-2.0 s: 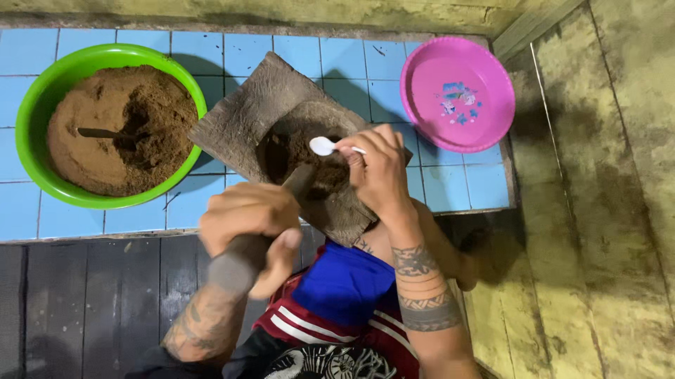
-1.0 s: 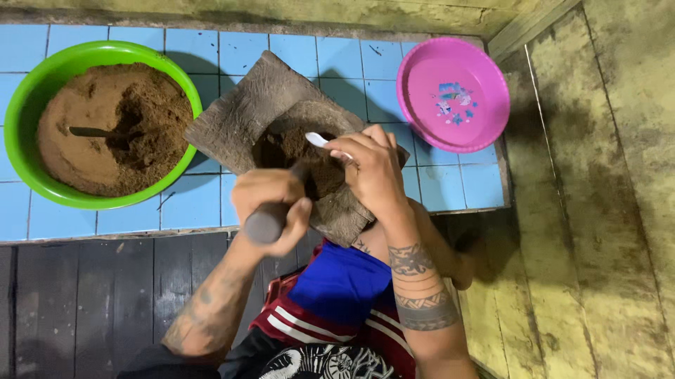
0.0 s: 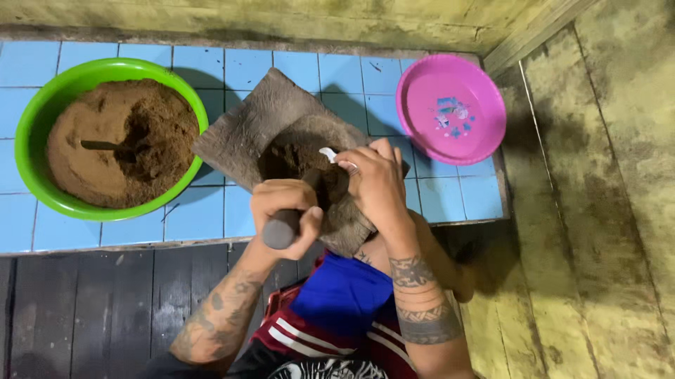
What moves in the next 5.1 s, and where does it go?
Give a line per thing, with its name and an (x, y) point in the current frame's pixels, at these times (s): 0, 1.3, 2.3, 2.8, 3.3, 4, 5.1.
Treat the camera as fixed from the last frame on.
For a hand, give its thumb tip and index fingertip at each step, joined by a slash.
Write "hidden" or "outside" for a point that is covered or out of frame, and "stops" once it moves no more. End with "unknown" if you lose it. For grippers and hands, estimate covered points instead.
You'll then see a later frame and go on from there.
dark wooden pestle: (294, 206) (285, 219) (286, 206) (282, 208) (294, 206) (266, 229) (253, 226)
small white plastic spoon: (337, 159) (334, 157) (334, 148) (319, 166) (332, 159) (330, 165) (347, 158)
left hand: (321, 202)/(306, 225) (315, 216)/(303, 240) (313, 199)/(294, 225) (305, 198)/(290, 224) (321, 201)/(306, 223) (296, 232)/(277, 260) (275, 226)/(268, 260)
right hand: (343, 163)/(337, 165) (352, 165)/(333, 161) (353, 160)/(333, 155) (344, 188)/(323, 177) (350, 181)/(334, 164) (347, 165)/(335, 172) (357, 158)/(347, 163)

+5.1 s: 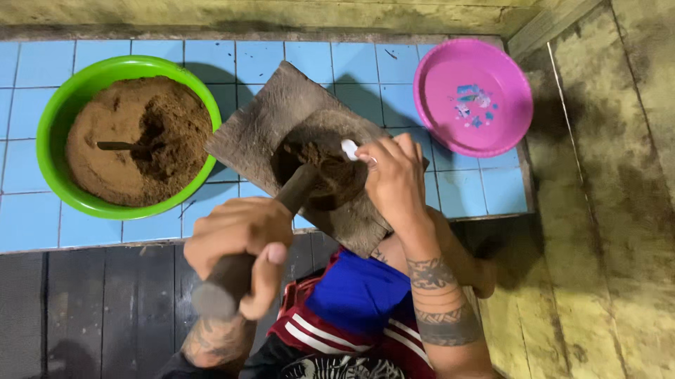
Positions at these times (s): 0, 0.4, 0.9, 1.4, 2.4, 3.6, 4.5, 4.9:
dark wooden pestle: (260, 234) (292, 210) (306, 219) (304, 224) (294, 210) (297, 224) (319, 193) (316, 214)
small white plastic spoon: (359, 155) (356, 157) (348, 164) (341, 166) (314, 158) (361, 145) (356, 145) (344, 162)
left hand: (283, 234)/(277, 269) (321, 204)/(305, 230) (338, 216)/(325, 240) (332, 220)/(319, 248) (310, 213)/(297, 236) (314, 207)/(307, 239) (342, 182)/(326, 206) (344, 208)/(325, 225)
right hand: (369, 154)/(358, 159) (364, 162)/(357, 162) (353, 165)/(347, 168) (358, 171)/(344, 174) (326, 159)/(318, 157) (367, 140)/(363, 147) (366, 150)/(355, 150) (355, 165)/(345, 168)

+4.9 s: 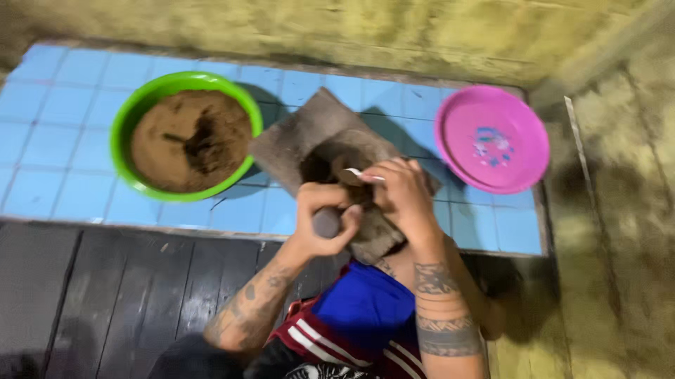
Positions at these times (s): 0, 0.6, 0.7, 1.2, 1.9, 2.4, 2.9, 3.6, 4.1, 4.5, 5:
dark wooden pestle: (332, 211) (302, 223) (309, 222) (314, 215) (324, 204) (321, 210) (308, 212) (318, 207) (321, 207) (325, 215) (335, 207)
small white plastic spoon: (362, 176) (367, 174) (368, 173) (373, 166) (353, 171) (362, 176) (358, 173) (361, 169) (360, 175) (363, 170) (367, 166)
left hand: (357, 207)/(339, 222) (333, 226)/(313, 253) (342, 228)/(320, 251) (338, 211)/(320, 237) (350, 203)/(336, 219) (348, 216)/(332, 233) (336, 214)/(321, 233) (344, 204)/(330, 219) (347, 204)/(332, 219) (355, 220)/(336, 235) (356, 211)/(341, 225)
right hand: (371, 180)/(362, 181) (372, 170)/(367, 177) (372, 167)/(369, 174) (385, 162)/(376, 170) (364, 181)/(354, 177) (369, 176)/(365, 183) (365, 178)/(357, 177) (366, 170)/(363, 175) (371, 179)/(362, 179) (375, 172)/(363, 177) (373, 167)/(366, 168)

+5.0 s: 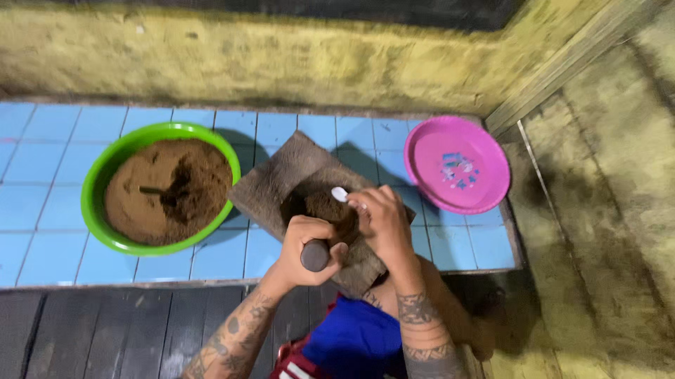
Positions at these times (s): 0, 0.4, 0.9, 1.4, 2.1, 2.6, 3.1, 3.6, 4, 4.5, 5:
dark wooden pestle: (321, 241) (316, 246) (307, 241) (312, 241) (297, 244) (304, 242) (326, 246) (318, 249) (315, 245) (322, 245) (312, 244)
left hand: (340, 244)/(328, 258) (343, 249)/(325, 264) (333, 240)/(317, 253) (337, 240)/(322, 257) (326, 249)/(311, 267) (327, 247)/(312, 263) (359, 251)/(343, 271) (349, 256)/(333, 269) (341, 247)/(327, 263) (341, 246)/(327, 259) (334, 240)/(319, 259)
right hand: (354, 200)/(347, 201) (352, 201)/(350, 207) (350, 205)/(347, 210) (352, 212)/(342, 212) (355, 214)/(346, 208) (348, 203)/(349, 203) (347, 200)/(348, 201) (346, 203)/(347, 201) (350, 208)/(347, 214) (352, 203)/(346, 202) (357, 224)/(336, 214)

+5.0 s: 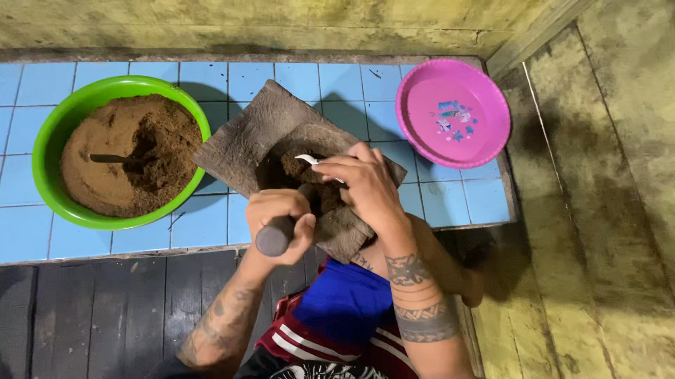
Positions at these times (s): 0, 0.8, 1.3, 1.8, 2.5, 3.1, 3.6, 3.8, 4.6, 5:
dark wooden pestle: (288, 216) (263, 247) (271, 242) (278, 228) (281, 213) (266, 235) (257, 205) (277, 216) (290, 229) (294, 238)
small white plastic spoon: (317, 163) (329, 168) (328, 165) (326, 161) (342, 167) (326, 174) (303, 166) (311, 167) (330, 159) (332, 176)
left hand: (313, 210)/(297, 231) (299, 252)/(275, 279) (298, 241)/(282, 270) (306, 226)/(290, 253) (302, 202)/(292, 230) (296, 220)/(280, 250) (265, 188)/(263, 213) (296, 208)/(282, 231) (317, 222)/(306, 247) (323, 234)/(300, 262)
right hand: (343, 188)/(319, 177) (333, 164)/(329, 171) (343, 168)/(330, 174) (335, 164)/(327, 166) (342, 164)/(345, 169) (335, 175)/(329, 179) (307, 167)/(306, 166) (314, 169)/(318, 168) (340, 165)/(325, 161) (334, 168)/(333, 179)

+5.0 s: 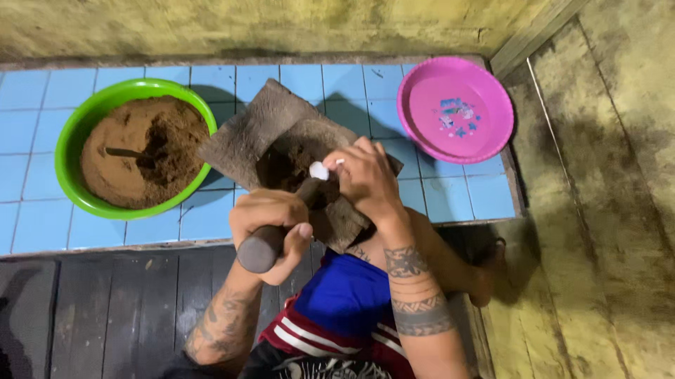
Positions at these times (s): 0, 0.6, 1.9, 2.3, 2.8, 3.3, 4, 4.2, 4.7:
dark wooden pestle: (285, 218) (286, 200) (280, 214) (274, 222) (249, 196) (275, 144) (277, 130) (276, 130) (268, 123)
small white plastic spoon: (328, 167) (335, 157) (331, 156) (332, 162) (338, 158) (332, 179) (344, 163) (327, 171) (316, 178)
left hand: (311, 213)/(291, 242) (311, 194)/(293, 217) (309, 211)/(288, 238) (305, 219)/(277, 250) (269, 177)/(261, 207) (294, 140)/(276, 162) (298, 132)/(284, 153) (296, 129)/(281, 152) (287, 117)/(274, 140)
right hand: (330, 160)/(330, 172) (337, 158)/(336, 161) (339, 156)/(329, 160) (337, 150)/(333, 163) (332, 157)/(333, 160) (324, 169)/(329, 177) (336, 159)/(346, 161) (325, 164)/(327, 171) (307, 171)/(310, 180)

